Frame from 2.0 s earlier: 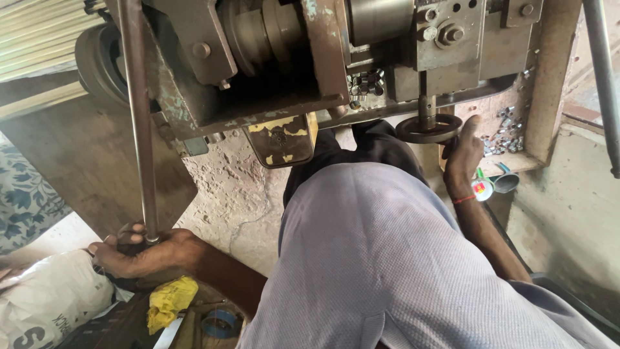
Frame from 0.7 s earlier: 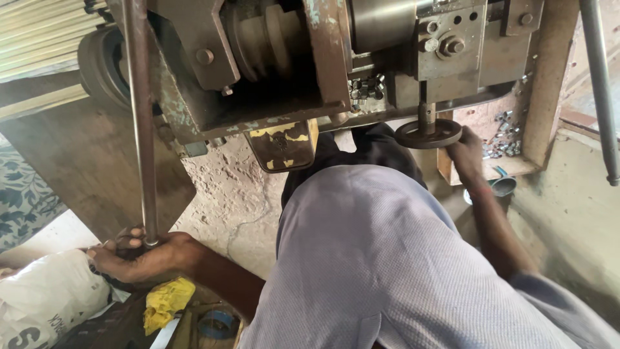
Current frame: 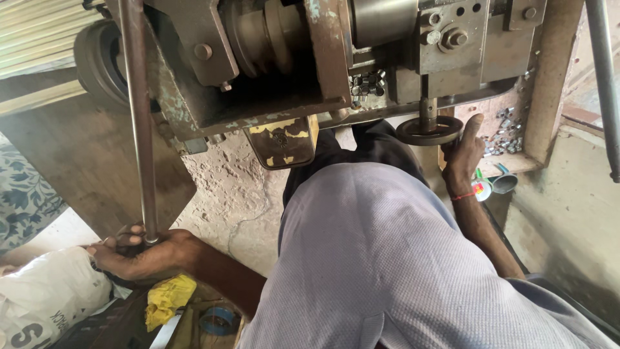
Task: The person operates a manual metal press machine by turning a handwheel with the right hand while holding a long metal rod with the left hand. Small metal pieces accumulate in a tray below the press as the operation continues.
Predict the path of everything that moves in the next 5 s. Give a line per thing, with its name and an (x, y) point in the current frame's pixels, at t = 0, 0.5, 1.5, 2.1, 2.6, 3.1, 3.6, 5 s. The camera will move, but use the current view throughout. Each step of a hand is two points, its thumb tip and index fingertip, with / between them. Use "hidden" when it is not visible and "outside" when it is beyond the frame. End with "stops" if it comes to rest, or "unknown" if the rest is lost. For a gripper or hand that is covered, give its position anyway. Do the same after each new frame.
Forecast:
left hand: (94, 254)/(110, 242) (99, 253)/(114, 240) (89, 252)/(114, 245) (108, 263)/(94, 238) (100, 262)/(94, 237) (143, 231)/(103, 245) (94, 255)/(111, 239) (102, 255)/(103, 238)
right hand: (482, 118)/(445, 135) (414, 137)/(414, 134) (428, 149)/(418, 147) (481, 119)/(442, 124) (479, 118)/(443, 125) (443, 146)/(435, 150) (417, 136)/(407, 130) (452, 128)/(431, 138)

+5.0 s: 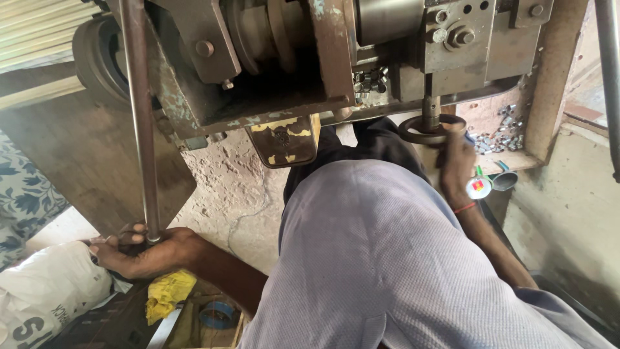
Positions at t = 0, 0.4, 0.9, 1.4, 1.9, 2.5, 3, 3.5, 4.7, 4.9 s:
left hand: (100, 255)/(100, 237) (95, 255)/(109, 239) (105, 263)/(111, 241) (97, 257)/(108, 236) (97, 259)/(109, 237) (91, 253)/(109, 242) (103, 253)/(95, 233) (94, 257)/(112, 245) stops
right hand: (455, 126)/(432, 135) (448, 137)/(442, 139) (419, 132)/(410, 125) (405, 146)/(411, 139) (488, 116)/(453, 136) (396, 136)/(402, 132) (408, 137)/(408, 131) (438, 141)/(433, 134) (463, 124)/(444, 151) (397, 139)/(401, 137)

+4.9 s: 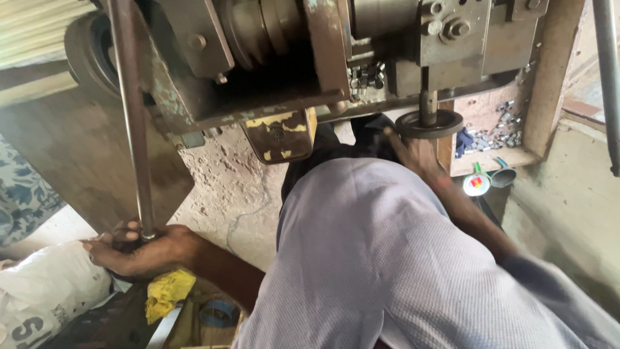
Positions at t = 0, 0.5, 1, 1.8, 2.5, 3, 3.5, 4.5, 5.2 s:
left hand: (89, 250)/(108, 238) (114, 245)/(107, 237) (88, 254)/(104, 238) (89, 253)/(108, 234) (91, 250)/(108, 237) (126, 242)/(104, 240) (90, 254)/(95, 231) (90, 251)/(105, 234) (106, 257)/(119, 237)
right hand: (395, 136)/(399, 133) (401, 134)/(402, 132) (435, 137)/(431, 124) (483, 114)/(448, 138) (437, 127)/(436, 131) (429, 130)/(418, 120) (403, 137)/(409, 124) (413, 134)/(413, 127) (429, 129)/(415, 120)

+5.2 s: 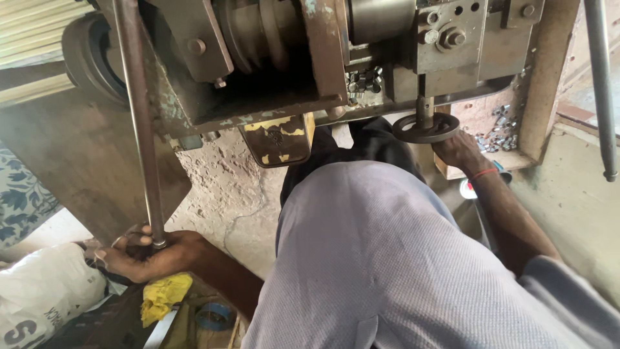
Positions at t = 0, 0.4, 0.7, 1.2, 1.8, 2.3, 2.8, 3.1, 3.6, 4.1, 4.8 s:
left hand: (107, 261)/(120, 241) (93, 259)/(113, 245) (91, 262)/(114, 243) (96, 261)/(111, 240) (92, 258)/(103, 244) (132, 245)/(108, 245) (89, 258)/(106, 242) (90, 257)/(101, 242) (94, 257)/(111, 241) (89, 259)/(109, 244) (91, 262)/(119, 250)
right hand: (428, 133)/(414, 125) (434, 142)/(428, 131) (418, 141)/(411, 150) (485, 120)/(450, 140) (397, 143)/(398, 132) (419, 135)/(419, 127) (437, 133)/(432, 128) (434, 132)/(421, 146) (484, 118)/(445, 133) (401, 142)/(397, 133) (419, 133)/(413, 127)

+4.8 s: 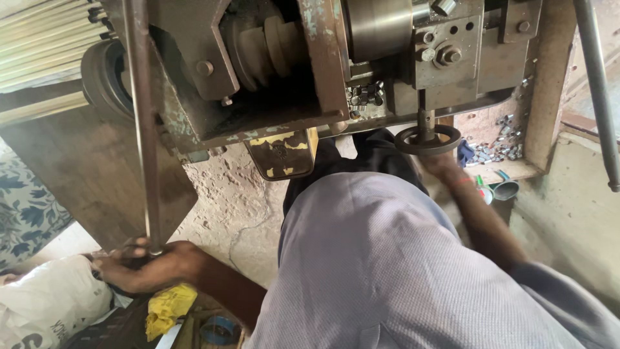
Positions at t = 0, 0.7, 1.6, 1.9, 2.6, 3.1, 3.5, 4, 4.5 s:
left hand: (95, 272)/(122, 260) (93, 272)/(113, 258) (92, 270)/(109, 253) (93, 266)/(105, 253) (101, 271)/(124, 256) (94, 272)/(110, 254) stops
right hand: (418, 143)/(412, 137) (460, 137)/(433, 148) (406, 142)/(407, 139) (406, 170)/(409, 170) (392, 151)/(387, 142) (422, 139)/(418, 134) (468, 132)/(437, 136) (480, 129)/(450, 157) (395, 152)/(387, 141)

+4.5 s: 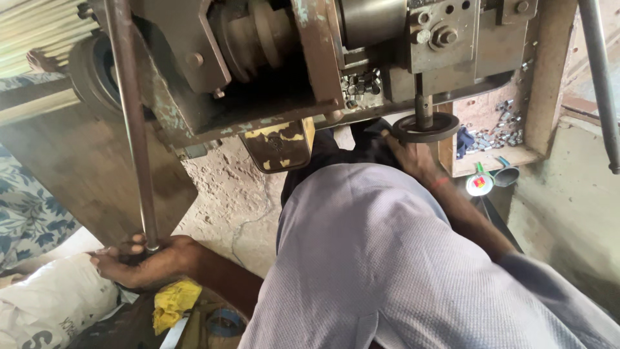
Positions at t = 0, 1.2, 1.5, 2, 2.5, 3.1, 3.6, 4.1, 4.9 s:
right hand: (395, 144)/(387, 132) (412, 135)/(411, 126) (466, 123)/(438, 123) (480, 115)/(450, 144) (439, 127)/(435, 127) (409, 138)/(407, 129) (405, 143)/(404, 137) (479, 115)/(442, 124) (446, 136)/(439, 136)

